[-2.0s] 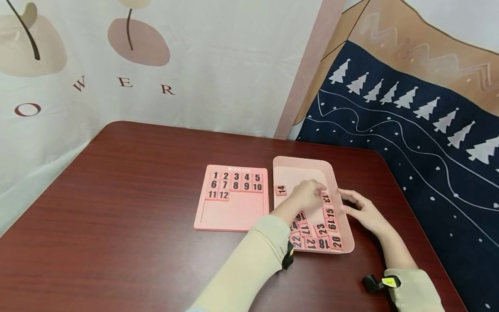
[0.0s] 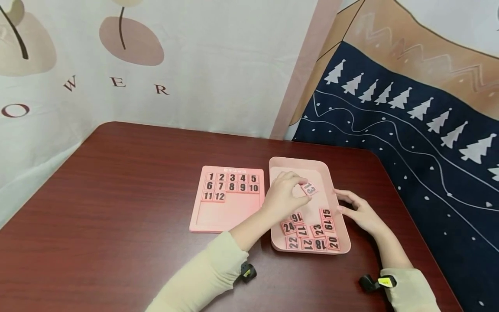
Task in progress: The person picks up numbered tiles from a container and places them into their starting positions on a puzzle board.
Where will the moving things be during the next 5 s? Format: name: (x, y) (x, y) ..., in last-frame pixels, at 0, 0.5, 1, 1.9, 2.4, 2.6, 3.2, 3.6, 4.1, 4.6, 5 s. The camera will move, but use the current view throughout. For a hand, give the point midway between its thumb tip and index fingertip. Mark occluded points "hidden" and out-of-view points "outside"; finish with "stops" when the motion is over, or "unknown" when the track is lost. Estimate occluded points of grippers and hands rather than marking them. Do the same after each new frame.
pink number 13 tile: (310, 189) (278, 186) (252, 190) (233, 201) (233, 203) (233, 204) (232, 199) stops
left hand: (303, 189) (272, 188) (246, 192) (227, 202) (226, 205) (226, 205) (227, 200) (228, 198) (259, 188) (277, 184) (276, 187)

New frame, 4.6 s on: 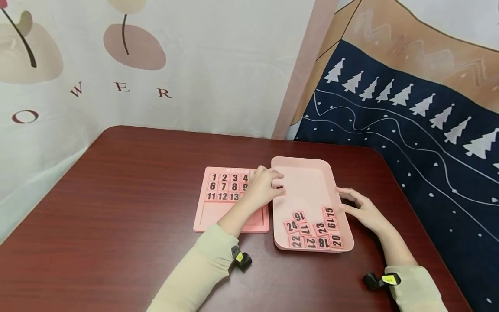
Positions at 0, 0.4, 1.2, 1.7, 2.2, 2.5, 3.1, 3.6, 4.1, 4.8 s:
pink number 14 tile: (279, 188) (280, 188) (281, 189) (284, 188) (283, 182) (277, 185) (258, 196) (251, 210) stops
left hand: (278, 184) (277, 187) (275, 190) (282, 188) (280, 183) (273, 186) (253, 197) (246, 212) (244, 212) (244, 215)

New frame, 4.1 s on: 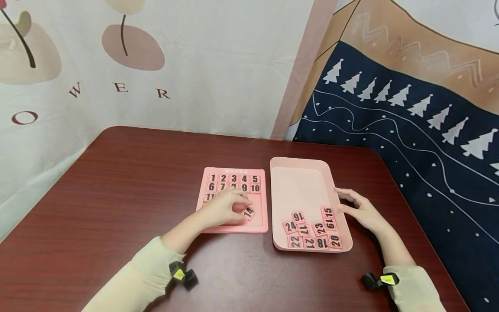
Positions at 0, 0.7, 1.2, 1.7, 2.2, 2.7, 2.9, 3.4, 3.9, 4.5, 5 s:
pink number 14 tile: (249, 213) (249, 212) (248, 201) (245, 199) stops
left hand: (242, 212) (242, 216) (243, 202) (238, 200) (239, 199) (258, 202) (276, 208) (308, 225) (323, 222) (324, 211) (323, 213)

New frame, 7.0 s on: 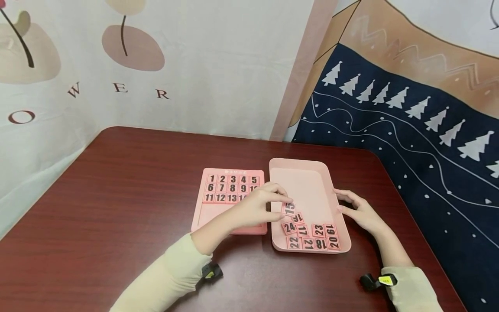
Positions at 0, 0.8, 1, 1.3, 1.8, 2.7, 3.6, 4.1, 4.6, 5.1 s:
pink number 15 tile: (289, 209) (255, 205) (252, 209) (251, 215) (251, 215) (252, 207) (254, 200) stops
left hand: (282, 209) (247, 205) (244, 209) (243, 214) (244, 213) (247, 209) (248, 200) (248, 200) (276, 204) (294, 214)

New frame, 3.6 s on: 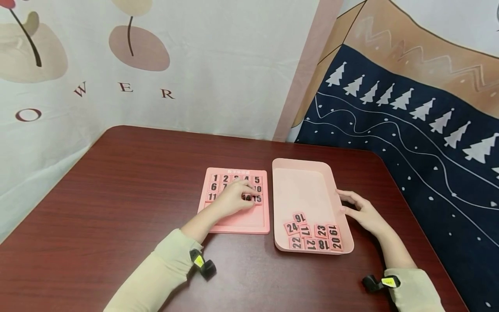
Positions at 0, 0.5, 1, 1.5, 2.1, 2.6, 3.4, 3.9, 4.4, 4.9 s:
pink number 16 tile: (299, 218) (299, 218) (299, 218) (299, 218) (299, 217) (298, 221) (296, 208) (269, 205) (233, 207) (218, 211)
left hand: (251, 200) (251, 199) (278, 204) (297, 214) (293, 217) (293, 220) (291, 210) (263, 208) (227, 210) (210, 213)

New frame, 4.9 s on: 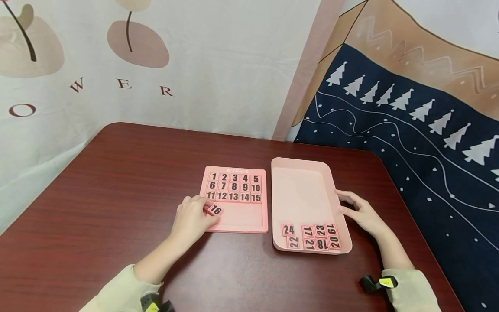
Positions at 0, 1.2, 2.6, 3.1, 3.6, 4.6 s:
pink number 16 tile: (216, 211) (211, 208) hidden (207, 205) stops
left hand: (208, 212) (209, 211) (236, 198) (300, 223) (304, 229) (301, 233)

